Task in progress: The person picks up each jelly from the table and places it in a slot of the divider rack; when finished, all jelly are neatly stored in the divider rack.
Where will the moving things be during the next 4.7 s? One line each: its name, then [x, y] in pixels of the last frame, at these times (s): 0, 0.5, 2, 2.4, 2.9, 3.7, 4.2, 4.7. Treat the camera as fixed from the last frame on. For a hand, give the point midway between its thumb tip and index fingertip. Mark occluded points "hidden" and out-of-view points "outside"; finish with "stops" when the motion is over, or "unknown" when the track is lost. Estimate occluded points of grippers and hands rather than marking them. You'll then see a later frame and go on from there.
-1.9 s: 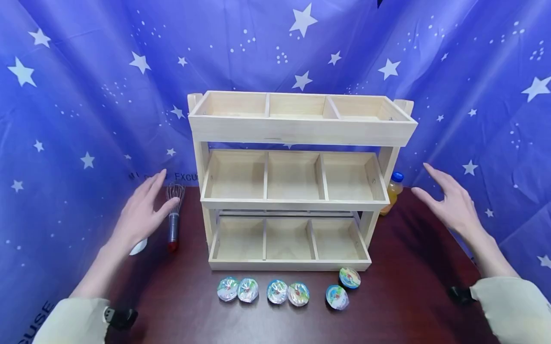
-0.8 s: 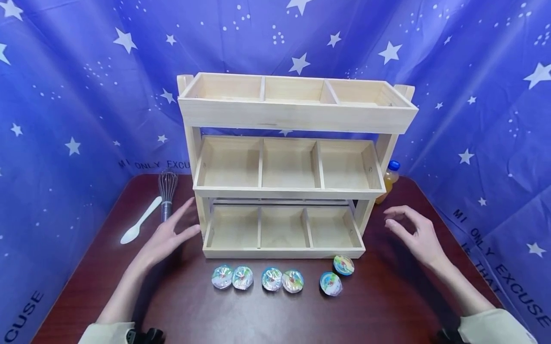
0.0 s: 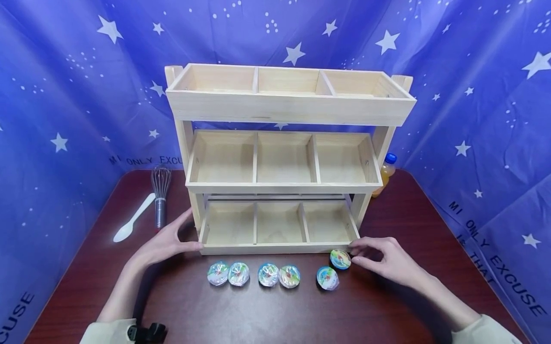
orange jelly cup: [340, 260] [340, 260] [339, 262] [341, 261] [341, 248] [304, 231] [276, 226] [249, 219]
right hand: [356, 255] [346, 263] [344, 264] [346, 264] [347, 250] [308, 233] [279, 228] [250, 220]

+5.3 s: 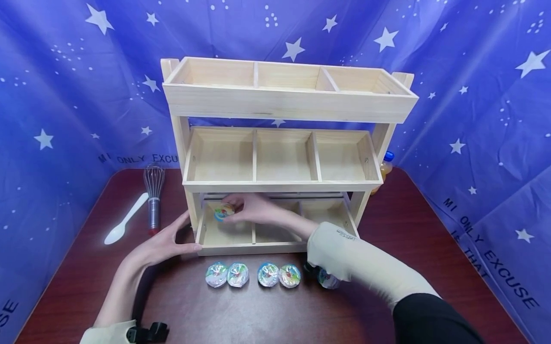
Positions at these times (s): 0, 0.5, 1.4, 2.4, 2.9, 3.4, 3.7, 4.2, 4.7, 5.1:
right hand: [225, 214] [217, 218] [217, 221] [239, 212] [260, 214] [284, 232] [298, 249] [319, 264] [326, 275] [329, 280]

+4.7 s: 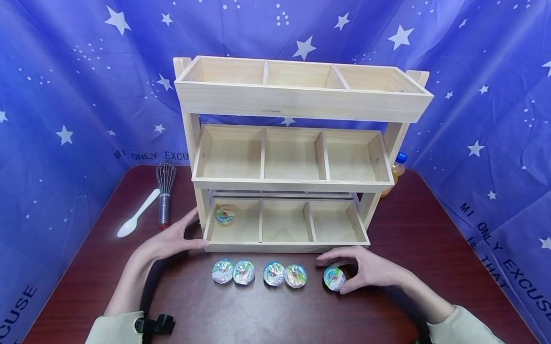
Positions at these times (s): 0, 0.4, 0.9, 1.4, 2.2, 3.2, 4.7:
jelly cup with colorful lid: [334, 278] [334, 278] [334, 277] [336, 263] [301, 237] [252, 221] [243, 224]
right hand: [333, 277] [336, 282] [336, 281] [337, 267] [302, 240] [250, 223] [242, 229]

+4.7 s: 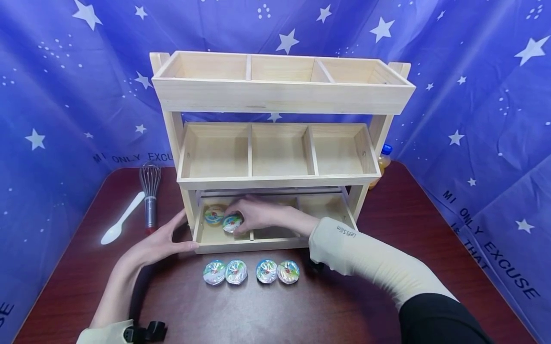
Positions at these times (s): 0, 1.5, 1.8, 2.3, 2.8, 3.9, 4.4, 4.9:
yellow jelly cup: [288, 272] [288, 272] [288, 272] [288, 272] [288, 272] [290, 271] [293, 269] [295, 263]
right hand: [231, 230] [264, 228] [275, 240] [286, 258] [290, 275] [291, 276] [293, 275] [295, 268]

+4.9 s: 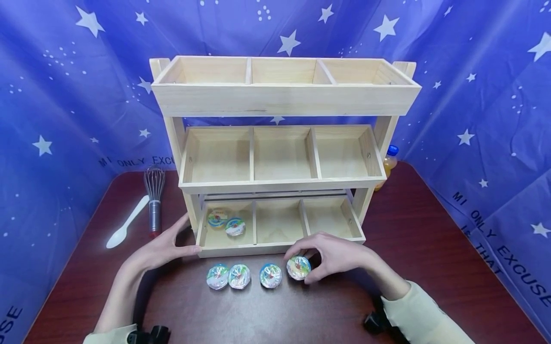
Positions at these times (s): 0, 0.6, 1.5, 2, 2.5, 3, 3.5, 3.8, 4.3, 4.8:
yellow jelly cup: [299, 268] [299, 260] [295, 233] [290, 216] [288, 211] [291, 211] [290, 213] stops
right hand: [298, 273] [300, 264] [294, 237] [288, 219] [287, 214] [287, 214] [286, 215] [287, 217] [288, 219] [291, 213]

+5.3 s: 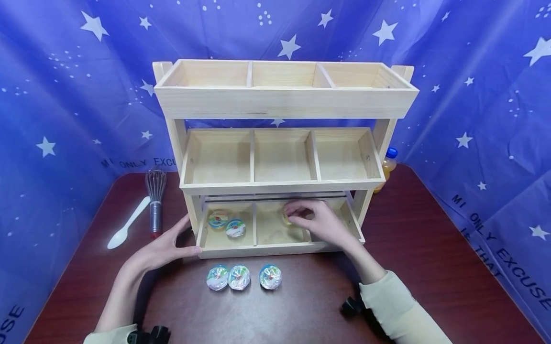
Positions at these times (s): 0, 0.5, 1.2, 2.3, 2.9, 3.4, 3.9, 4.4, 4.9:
jelly cup with colorful lid: [270, 277] [270, 277] [270, 277] [271, 278] [270, 276] [271, 268] [275, 248] [271, 230] [270, 223]
right hand: [291, 217] [279, 229] [265, 270] [270, 287] [270, 285] [269, 275] [273, 252] [268, 233] [268, 226]

